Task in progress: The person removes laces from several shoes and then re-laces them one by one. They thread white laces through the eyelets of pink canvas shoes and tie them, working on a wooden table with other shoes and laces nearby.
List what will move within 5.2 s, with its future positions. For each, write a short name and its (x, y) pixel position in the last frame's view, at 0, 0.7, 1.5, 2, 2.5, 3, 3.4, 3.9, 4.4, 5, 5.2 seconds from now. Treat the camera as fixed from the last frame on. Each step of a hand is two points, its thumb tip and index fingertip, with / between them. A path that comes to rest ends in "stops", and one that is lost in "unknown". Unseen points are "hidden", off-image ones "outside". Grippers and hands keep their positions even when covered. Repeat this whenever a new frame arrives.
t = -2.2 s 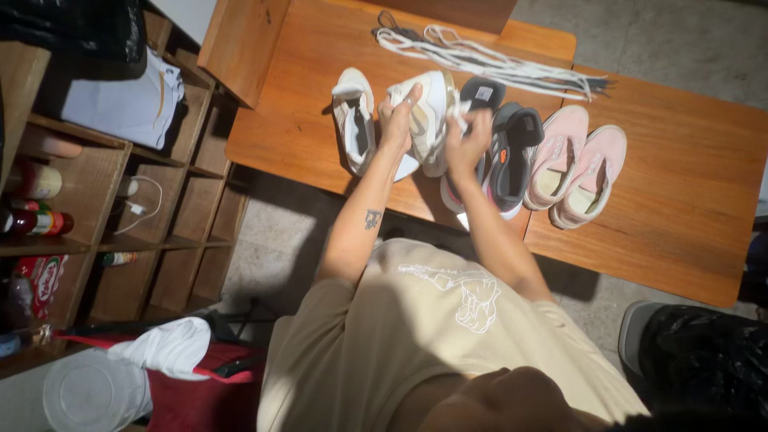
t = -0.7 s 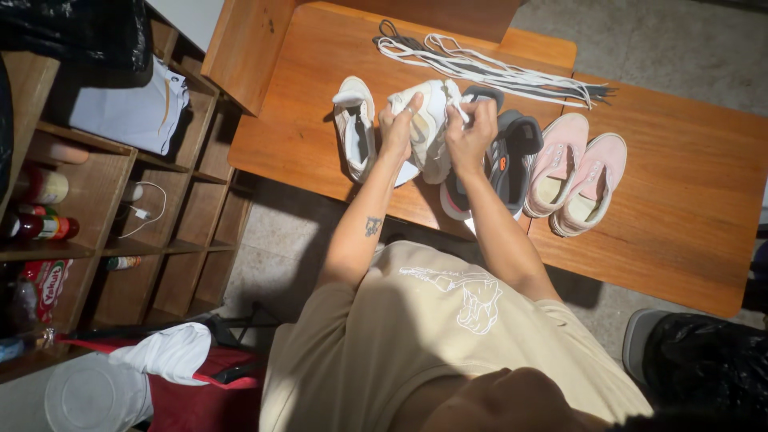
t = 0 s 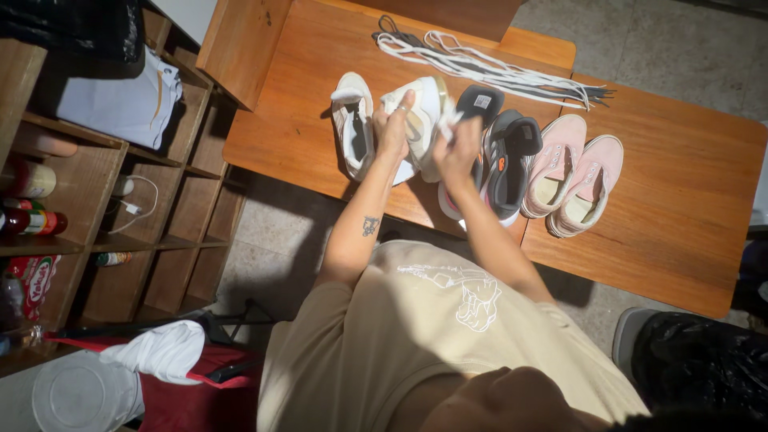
white sneaker: (419, 125) (423, 129) (426, 135) (429, 142) (422, 148) (421, 146) (425, 144) (424, 135) (420, 124) (442, 118) (425, 115)
small white wiping cloth: (449, 121) (438, 84) (443, 98) (464, 111) (447, 130) (441, 131) (443, 127) (457, 101) (440, 145) (529, 80) (520, 109)
left hand: (411, 95)/(409, 92) (421, 109)/(416, 101) (428, 113)/(425, 106) (422, 128)/(422, 116) (409, 136)/(413, 123) (411, 134)/(417, 121) (412, 133)/(416, 121) (419, 109)/(419, 102) (412, 94)/(411, 91) (435, 133)/(437, 111) (436, 181)/(433, 167)
right hand: (449, 131)/(452, 128) (444, 82)/(434, 70) (460, 106)/(450, 93) (478, 116)/(467, 102) (459, 126)/(446, 125) (463, 135)/(450, 137) (468, 137)/(452, 133) (472, 98)/(466, 85) (439, 148)/(434, 140) (536, 93)/(537, 87) (528, 121)/(532, 116)

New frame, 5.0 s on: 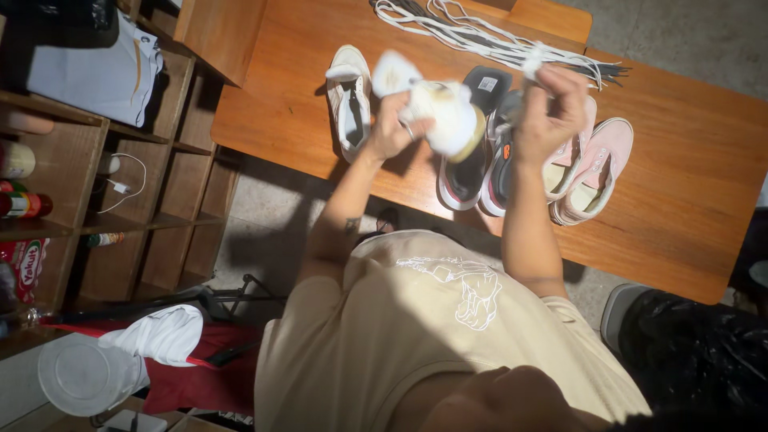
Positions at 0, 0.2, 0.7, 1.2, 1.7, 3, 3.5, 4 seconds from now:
white sneaker: (437, 110) (420, 106) (391, 120) (389, 121) (382, 122) stops
small white wiping cloth: (528, 70) (518, 99) (481, 139) (525, 175) (535, 184) (578, 216) (584, 200) hidden
dark gray striped sneaker: (469, 146) (469, 146) (469, 146) (469, 146) (481, 141) (414, 134) stops
dark gray striped sneaker: (500, 158) (500, 158) (500, 158) (500, 158) (526, 154) (455, 142) stops
pink canvas shoe: (565, 154) (565, 154) (565, 154) (565, 154) (565, 154) (566, 158) (529, 153) (503, 153)
pink canvas shoe: (594, 170) (594, 170) (594, 170) (594, 170) (594, 170) (600, 181) (578, 161) (578, 161)
left hand: (429, 126)/(432, 102) (431, 174)/(428, 160) (399, 180)/(400, 167) (390, 181)/(380, 162) (463, 162)/(457, 138) (526, 210)/(539, 194) (506, 213)/(515, 194) (506, 212)/(507, 199)
right hand: (535, 83)/(537, 77) (527, 112)/(530, 107) (490, 145)/(488, 136) (540, 169)/(535, 164) (514, 182)/(535, 172) (576, 214)/(585, 203) (569, 197)/(574, 190) (517, 118)/(510, 109)

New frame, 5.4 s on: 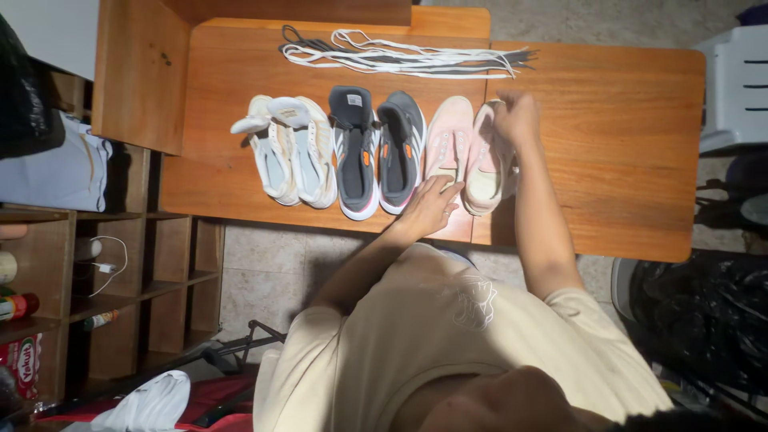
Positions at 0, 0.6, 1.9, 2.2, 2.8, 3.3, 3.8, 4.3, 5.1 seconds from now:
small white wiping cloth: (502, 108) (523, 160) stops
white shoelace: hidden (458, 65) (475, 32) (447, 52) (462, 106) (455, 94) (453, 82) (443, 75) (443, 76)
left hand: (454, 206)/(461, 182) (427, 194)/(429, 175) outside/(298, 10) (240, 12)/(245, 30) (460, 90)/(463, 83) (463, 38)/(473, 40) (461, 83)/(467, 76) (445, 111)/(446, 110) (450, 138)/(447, 132)
right hand: (502, 104)/(502, 94) (451, 48)/(448, 43) (661, 74)/(656, 70) (657, 84)/(657, 91) (477, 89)/(480, 74) (495, 110)/(493, 107) (462, 118)/(461, 114) (473, 117)/(474, 114) (462, 130)/(471, 129)

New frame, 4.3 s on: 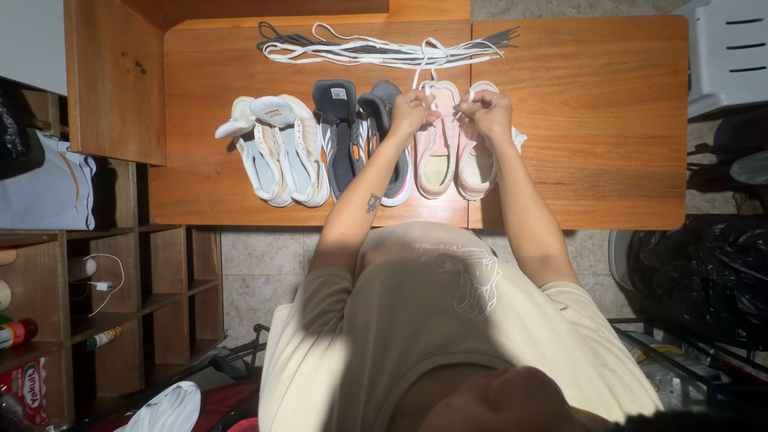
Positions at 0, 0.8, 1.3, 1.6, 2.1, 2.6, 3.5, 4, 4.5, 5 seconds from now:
left hand: (433, 100)/(434, 99) (440, 127)/(437, 121) (444, 126)/(441, 122) (441, 129)/(436, 122) (447, 131)/(444, 123) (440, 124)/(434, 122) (430, 119)/(431, 112) (427, 118)/(426, 112) (431, 122)/(410, 98) (440, 149)/(444, 124)
right hand: (462, 104)/(462, 101) (452, 118)/(461, 117) (449, 114)/(457, 116) (441, 123)/(455, 116) (453, 121)/(457, 110) (449, 128)/(447, 119) (446, 132)/(444, 125) (444, 130)/(443, 125) (444, 131)/(446, 128) (450, 135)/(452, 133)

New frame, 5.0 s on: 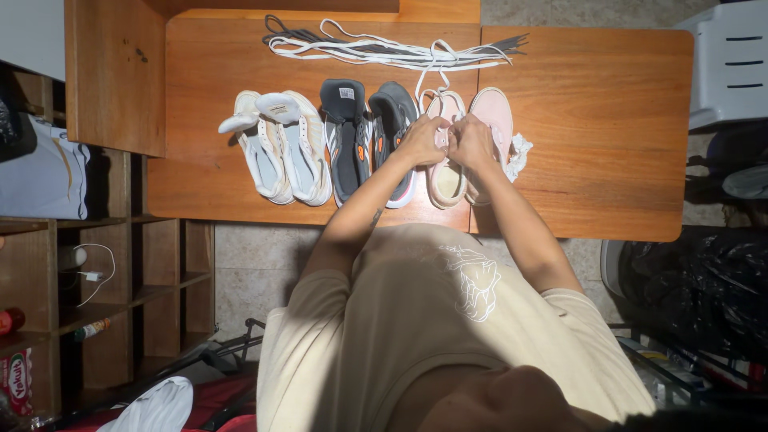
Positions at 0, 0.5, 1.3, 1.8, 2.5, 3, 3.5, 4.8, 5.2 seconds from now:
white shoelace: (434, 64) (432, 64) (431, 64) (430, 64) (434, 70) (463, 95) (485, 169) (491, 176) (493, 174)
left hand: (441, 150)/(446, 125) (440, 145)/(446, 123) (441, 122)/(442, 121) (439, 127)/(442, 122) (449, 87)/(423, 74) (465, 105)/(471, 88) (444, 98)/(446, 76) (460, 172)/(468, 148) (477, 202)/(483, 177)
right hand: (452, 136)/(454, 134) (455, 142)/(452, 140) (450, 127)/(451, 113) (448, 124)/(449, 123) (462, 121)/(459, 120) (456, 121)/(454, 119) (456, 122)/(455, 121) (490, 101)/(486, 100) (488, 96)/(483, 96)

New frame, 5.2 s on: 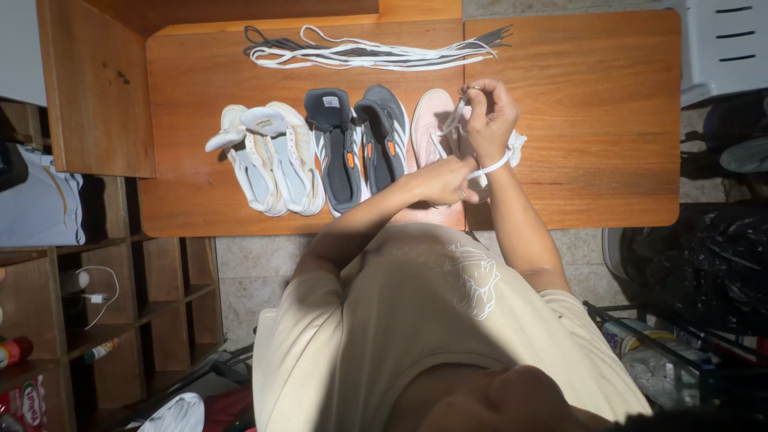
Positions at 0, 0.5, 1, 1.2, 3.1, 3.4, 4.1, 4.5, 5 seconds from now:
white shoelace: (486, 169) (446, 115) (464, 135) (471, 144) (477, 97) (447, 152) (450, 168) (452, 168) (446, 157)
left hand: (471, 199)/(476, 172) (457, 84)/(457, 100) (431, 113)/(443, 105) (431, 116)/(444, 108) (442, 146)/(445, 103) (437, 128)/(442, 118) (435, 122)/(436, 122) stops
right hand: (476, 90)/(471, 90) (479, 135)/(471, 138) (519, 145)/(513, 146) (563, 178)/(566, 177) outside/(604, 1) (480, 168)/(481, 168) (447, 117)/(445, 123) (461, 124)/(464, 122) (442, 165)/(451, 155)

